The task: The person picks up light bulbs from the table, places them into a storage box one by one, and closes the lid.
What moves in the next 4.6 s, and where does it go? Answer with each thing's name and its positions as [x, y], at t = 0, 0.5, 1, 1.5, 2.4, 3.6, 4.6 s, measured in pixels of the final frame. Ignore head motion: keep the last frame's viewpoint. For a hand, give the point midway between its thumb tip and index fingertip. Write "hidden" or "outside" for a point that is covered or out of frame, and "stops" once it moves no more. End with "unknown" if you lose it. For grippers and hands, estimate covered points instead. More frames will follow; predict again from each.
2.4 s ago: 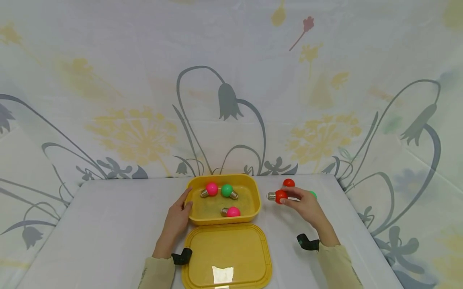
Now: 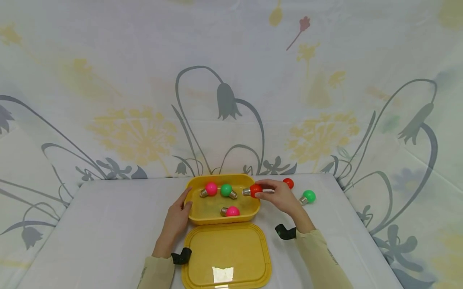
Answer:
red light bulb: [255, 191] [250, 188] [246, 187] [243, 185] [236, 184] [228, 185] [215, 188]
right hand: [256, 189] [252, 186] [248, 184] [244, 183] [238, 182] [230, 183] [218, 186]

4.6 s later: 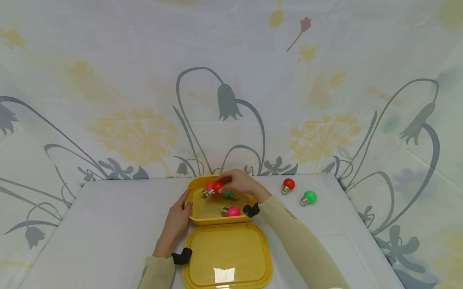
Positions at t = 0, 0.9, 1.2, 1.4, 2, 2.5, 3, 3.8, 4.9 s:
red light bulb: [216, 189] [212, 196] [213, 199] [213, 201] [216, 205] stops
right hand: [219, 186] [214, 194] [215, 196] [216, 198] [218, 202] [217, 200] [215, 198] [216, 196] [218, 192]

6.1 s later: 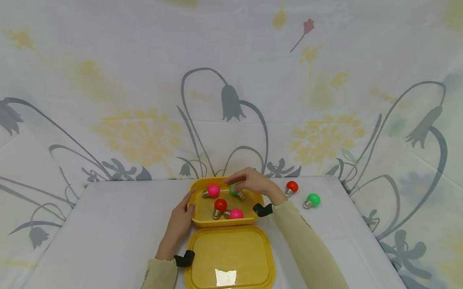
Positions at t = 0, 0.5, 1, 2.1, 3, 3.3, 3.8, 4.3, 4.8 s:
right hand: [231, 185] [251, 180] [270, 178] [303, 180] [315, 193] [314, 194] [313, 198] stops

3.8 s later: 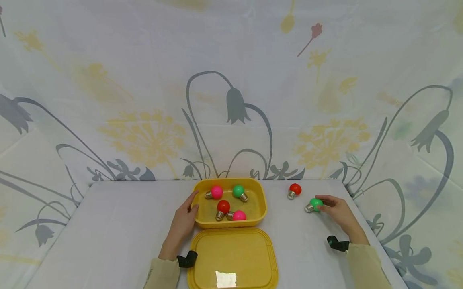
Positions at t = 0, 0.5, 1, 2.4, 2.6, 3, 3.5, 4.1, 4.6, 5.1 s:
green light bulb: [315, 206] [315, 205] [315, 206] [312, 207] [311, 208] [307, 209] [302, 210] [295, 209] [291, 205] [283, 206]
right hand: [316, 200] [316, 202] [317, 202] [313, 203] [313, 204] [309, 204] [304, 206] [297, 206] [293, 203] [285, 203]

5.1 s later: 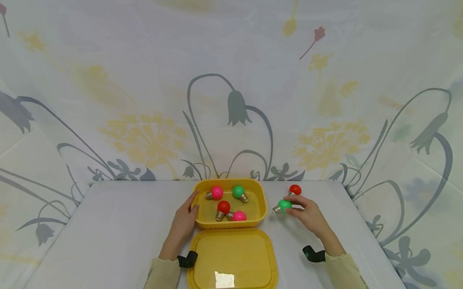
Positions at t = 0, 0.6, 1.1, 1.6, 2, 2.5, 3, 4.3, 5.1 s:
green light bulb: [284, 206] [278, 205] [273, 200] [265, 197] [258, 193] [252, 192] [244, 190] [238, 185] [237, 188]
right hand: [285, 204] [280, 203] [275, 198] [266, 195] [260, 191] [254, 189] [247, 187] [240, 181] [241, 185]

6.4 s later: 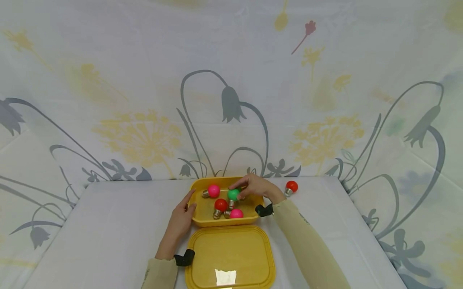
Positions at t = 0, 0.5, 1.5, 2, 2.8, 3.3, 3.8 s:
right hand: [235, 193] [235, 194] [236, 190] [236, 188] [246, 184] [256, 183] [267, 183]

